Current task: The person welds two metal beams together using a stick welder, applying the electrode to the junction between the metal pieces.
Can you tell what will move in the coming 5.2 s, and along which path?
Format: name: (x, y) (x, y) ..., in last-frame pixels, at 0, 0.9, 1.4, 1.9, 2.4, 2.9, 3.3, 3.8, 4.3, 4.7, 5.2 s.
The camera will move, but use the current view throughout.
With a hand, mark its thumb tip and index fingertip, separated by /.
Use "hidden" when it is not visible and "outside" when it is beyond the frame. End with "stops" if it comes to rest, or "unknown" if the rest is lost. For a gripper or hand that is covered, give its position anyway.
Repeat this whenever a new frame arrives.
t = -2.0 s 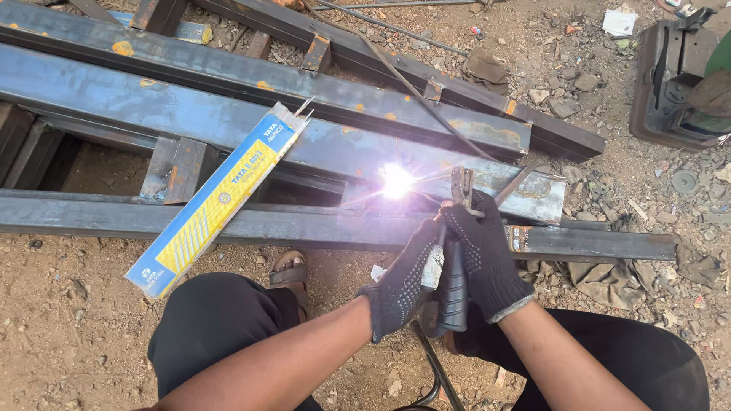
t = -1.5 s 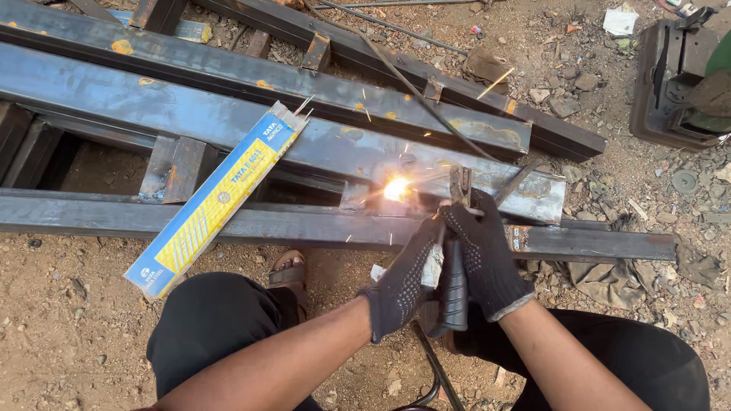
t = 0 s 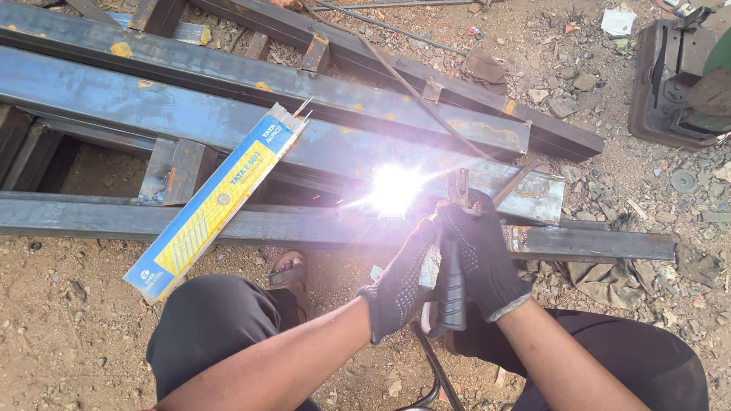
left hand: (424, 224)/(457, 236) (432, 223)/(454, 225) (423, 226)/(449, 236) (430, 227)/(443, 244) (428, 226)/(451, 226) (427, 227)/(448, 231) (435, 227)/(455, 228) (429, 229)/(451, 228) (429, 228)/(451, 236) (434, 226)/(457, 228) (429, 226)/(454, 226)

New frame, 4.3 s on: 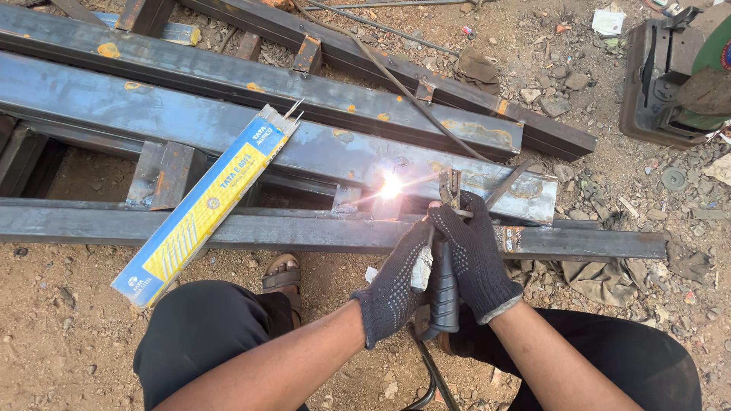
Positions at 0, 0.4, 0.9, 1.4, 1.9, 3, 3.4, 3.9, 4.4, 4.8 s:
left hand: (423, 229)/(446, 237) (428, 227)/(451, 229) (424, 228)/(448, 226) (423, 229)/(444, 230) (430, 224)/(450, 233) (422, 225)/(452, 235) (427, 226)/(449, 233) (425, 222)/(451, 230) (422, 225)/(452, 250) (426, 224)/(450, 226)
right hand: (434, 210)/(443, 206) (448, 208)/(457, 196) (437, 207)/(442, 204) (435, 210)/(442, 207) (446, 210)/(454, 196) (437, 210)/(443, 200) (438, 206)/(445, 200) (432, 213)/(440, 201) (436, 209)/(446, 205) (436, 207)/(444, 199)

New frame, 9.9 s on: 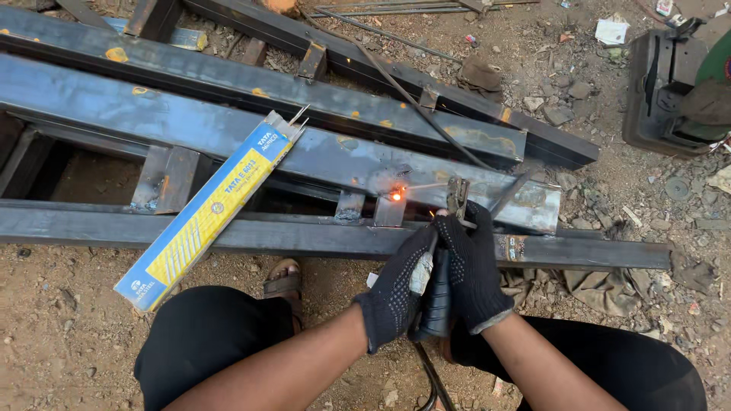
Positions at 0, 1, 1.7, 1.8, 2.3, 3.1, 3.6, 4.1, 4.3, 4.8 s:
right hand: (443, 216)/(450, 207) (436, 213)/(449, 211) (435, 215)/(445, 211) (434, 216)/(444, 212) (449, 214)/(462, 205) (434, 216)/(444, 213) (444, 212)/(461, 203) (434, 215)/(444, 210) (432, 214)/(444, 210) (436, 231)/(433, 215)

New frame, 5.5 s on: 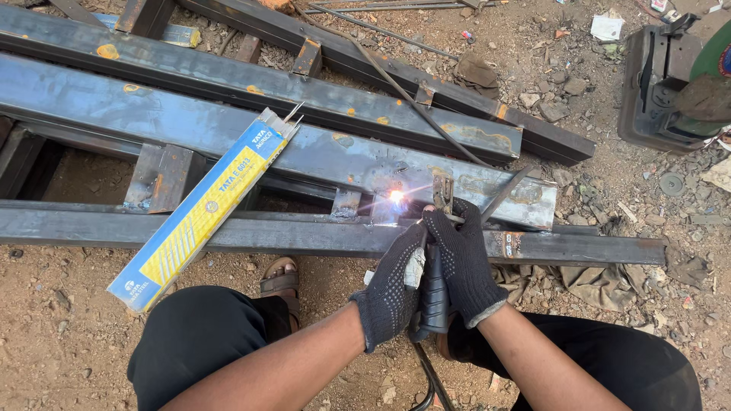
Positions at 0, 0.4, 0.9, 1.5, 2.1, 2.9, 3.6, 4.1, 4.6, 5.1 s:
left hand: (418, 232)/(441, 241) (425, 226)/(450, 237) (420, 227)/(441, 227) (423, 229)/(445, 232) (421, 228)/(445, 233) (424, 228)/(446, 232) (420, 231)/(446, 250) (432, 229)/(453, 229) (421, 228)/(442, 229) (420, 227)/(443, 243)
right hand: (429, 211)/(438, 210) (440, 212)/(455, 202) (430, 211)/(439, 206) (431, 213)/(445, 207) (430, 213)/(441, 209) (443, 210)/(453, 201) (431, 211)/(440, 207) (450, 211)/(464, 202) (431, 210)/(441, 207) (431, 214)/(440, 212)

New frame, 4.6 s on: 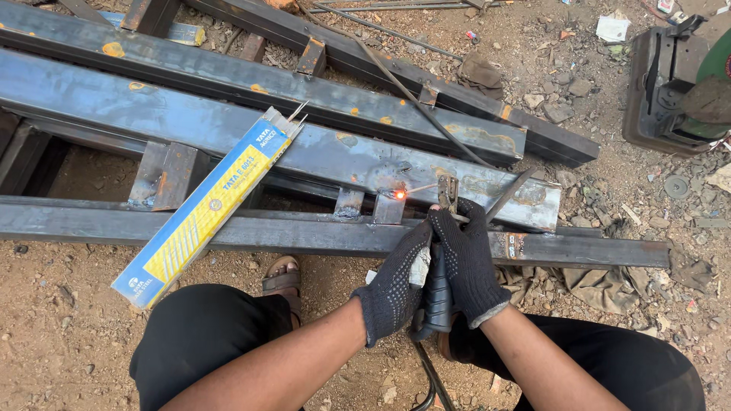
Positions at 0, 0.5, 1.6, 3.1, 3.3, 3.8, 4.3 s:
left hand: (424, 228)/(445, 230) (423, 228)/(446, 244) (421, 230)/(447, 241) (427, 229)/(448, 233) (427, 228)/(449, 232) (424, 228)/(446, 229) (427, 231)/(453, 243)
right hand: (434, 210)/(444, 207) (434, 214)/(443, 212) (432, 213)/(444, 207) (445, 217)/(459, 201) (442, 212)/(454, 202) (435, 218)/(441, 204) (440, 229)/(449, 206)

